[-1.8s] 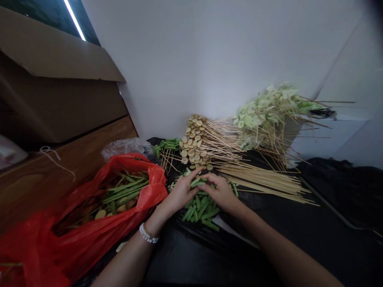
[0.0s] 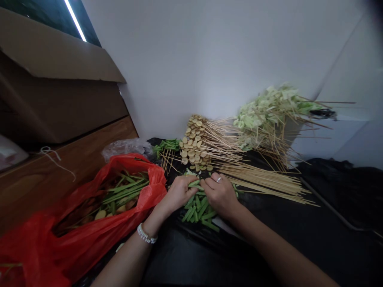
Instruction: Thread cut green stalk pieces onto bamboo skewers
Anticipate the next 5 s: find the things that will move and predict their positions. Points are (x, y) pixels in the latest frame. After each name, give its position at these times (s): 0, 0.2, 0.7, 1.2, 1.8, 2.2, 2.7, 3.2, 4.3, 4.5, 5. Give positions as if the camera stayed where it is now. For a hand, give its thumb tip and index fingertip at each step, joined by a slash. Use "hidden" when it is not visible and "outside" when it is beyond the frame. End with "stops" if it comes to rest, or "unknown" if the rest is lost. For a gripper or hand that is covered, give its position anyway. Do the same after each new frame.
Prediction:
long green stalk: (217, 187) (216, 184) (217, 184) (215, 170) (218, 169) (217, 181) (217, 183) (214, 175) (209, 174) (205, 178) (204, 178)
short green stalk piece: (194, 183) (191, 181) (191, 182) (184, 175) (194, 181) (196, 184) (184, 177) (185, 176) (172, 167) (178, 170) (188, 178)
left hand: (195, 187)/(201, 186) (194, 185)/(201, 186) (193, 186)/(199, 187) (192, 175)/(196, 175) (192, 184)/(200, 183) (196, 185)/(201, 186) (198, 179)/(198, 187) (196, 177)/(195, 182) (185, 165)/(185, 170) (192, 170)/(191, 176) (201, 184)/(200, 186)
right hand: (203, 185)/(202, 186) (205, 184)/(203, 187) (205, 186)/(199, 184) (229, 160)/(228, 159) (209, 177)/(203, 171) (206, 184)/(206, 186) (205, 181)/(199, 181) (224, 160)/(222, 163) (215, 167)/(216, 172) (209, 171)/(211, 176) (207, 176)/(204, 174)

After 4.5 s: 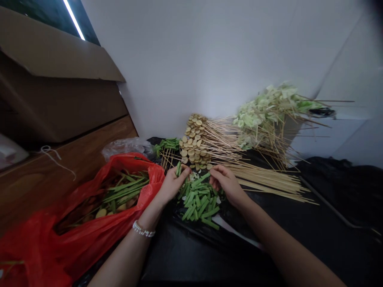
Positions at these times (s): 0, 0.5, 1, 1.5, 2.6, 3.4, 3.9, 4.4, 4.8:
long green stalk: (205, 177) (204, 177) (217, 182) (216, 181) (213, 165) (217, 176) (217, 180) (219, 171) (216, 173)
short green stalk piece: (178, 169) (188, 177) (188, 179) (185, 174) (186, 173) (187, 176) (185, 174) (189, 178) (190, 177)
left hand: (191, 169)/(191, 175) (201, 183)/(200, 185) (200, 184)/(201, 184) (198, 178)/(198, 171) (198, 178)/(198, 172) (199, 180)/(200, 180) (195, 182)/(196, 185) (195, 179)/(193, 184) (200, 181)/(203, 179)
right hand: (209, 170)/(210, 175) (207, 175)/(203, 173) (204, 185)/(202, 187) (203, 181)/(201, 180) (223, 160)/(221, 161) (205, 180)/(200, 178) (203, 185)/(196, 180) (225, 166)/(220, 161) (228, 159)/(225, 159)

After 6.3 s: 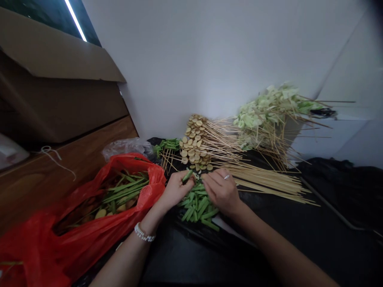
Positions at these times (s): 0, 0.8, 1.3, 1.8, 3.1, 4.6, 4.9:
long green stalk: (215, 179) (206, 174) (202, 174) (219, 182) (224, 185) (220, 172) (218, 166)
short green stalk piece: (187, 176) (190, 177) (171, 164) (196, 179) hidden hidden hidden
left hand: (192, 180)/(194, 185) (201, 182)/(204, 180) (186, 166)/(187, 167) (199, 187)/(202, 164) (201, 180)/(204, 180) (186, 169)/(187, 176) (187, 168)/(185, 160)
right hand: (206, 180)/(203, 179) (211, 169)/(211, 169) (207, 177)/(208, 180) (199, 185)/(196, 176) (206, 180)/(202, 175) (214, 174)/(210, 166) (228, 164)/(225, 159)

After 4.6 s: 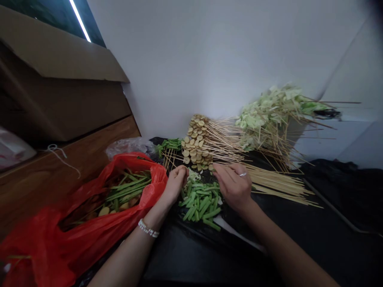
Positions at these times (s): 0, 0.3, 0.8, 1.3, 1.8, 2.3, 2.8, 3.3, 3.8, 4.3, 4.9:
long green stalk: (221, 171) (219, 165) (217, 167) (226, 178) (224, 179) (225, 179) (223, 181) (232, 160) (210, 175) (206, 168) (208, 183)
left hand: (187, 168)/(188, 176) (188, 167)/(186, 160) (197, 175)/(201, 177) (202, 178)/(200, 188) (200, 181)/(205, 184) (200, 179)/(199, 187) (201, 176)/(199, 186) (175, 163)/(176, 169) (198, 174)/(202, 184) (193, 169)/(191, 181) (205, 186)/(205, 191)
right hand: (216, 174)/(212, 166) (229, 164)/(227, 159) (237, 158)/(236, 156) (206, 181)/(202, 177) (209, 182)/(206, 180) (207, 182)/(203, 178) (207, 182)/(201, 178) (238, 157)/(234, 155) (224, 160)/(224, 162) (217, 165)/(220, 166) (208, 177)/(209, 178)

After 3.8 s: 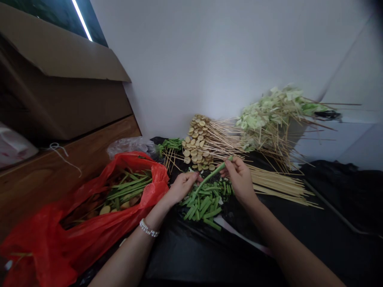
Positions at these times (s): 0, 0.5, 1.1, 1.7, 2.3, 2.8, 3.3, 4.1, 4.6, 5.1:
long green stalk: (211, 175) (207, 168) (209, 183) (207, 175) (208, 174) hidden hidden hidden hidden hidden
bamboo skewer: hidden hidden hidden hidden hidden hidden hidden (278, 192) (283, 199) (252, 183)
left hand: (199, 174)/(203, 184) (194, 169)/(192, 180) (206, 186)/(206, 191) (206, 179)/(204, 184) (198, 172)/(199, 172) (195, 169)/(194, 177) (193, 170)/(198, 176) (201, 173)/(204, 178) (198, 168)/(198, 176) (201, 167)/(202, 167)
right hand: (225, 160)/(225, 162) (219, 165)/(221, 167) (209, 177)/(211, 178) (210, 172)/(213, 174) (213, 169)/(212, 174) (239, 197)/(232, 201) (274, 227)/(269, 230) (253, 190)/(246, 186) (256, 189)/(250, 183) (245, 185)/(237, 177)

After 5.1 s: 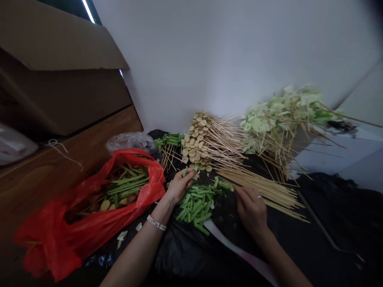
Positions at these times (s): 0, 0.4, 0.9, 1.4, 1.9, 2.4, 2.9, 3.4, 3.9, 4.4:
bamboo skewer: (245, 193) (230, 197) (234, 203) (234, 202) (235, 202) (233, 202) (235, 205) (233, 206) (226, 197) (221, 175)
left hand: (197, 172)/(198, 170) (193, 177)/(195, 174) (189, 175)/(189, 172) (194, 177)/(196, 176) (193, 176)/(193, 174) (192, 175)/(193, 181) (193, 176)/(194, 179) (195, 179)/(195, 183) (188, 174)/(189, 172) (210, 191)/(212, 187)
right hand: (238, 193)/(232, 185) (218, 191)/(212, 185) (217, 196)/(211, 192) (218, 194)/(212, 190) (221, 193)/(215, 188) (218, 194)/(212, 190) (219, 195)/(213, 192) (219, 198)/(212, 191) (216, 194)/(213, 187) (222, 187)/(217, 187)

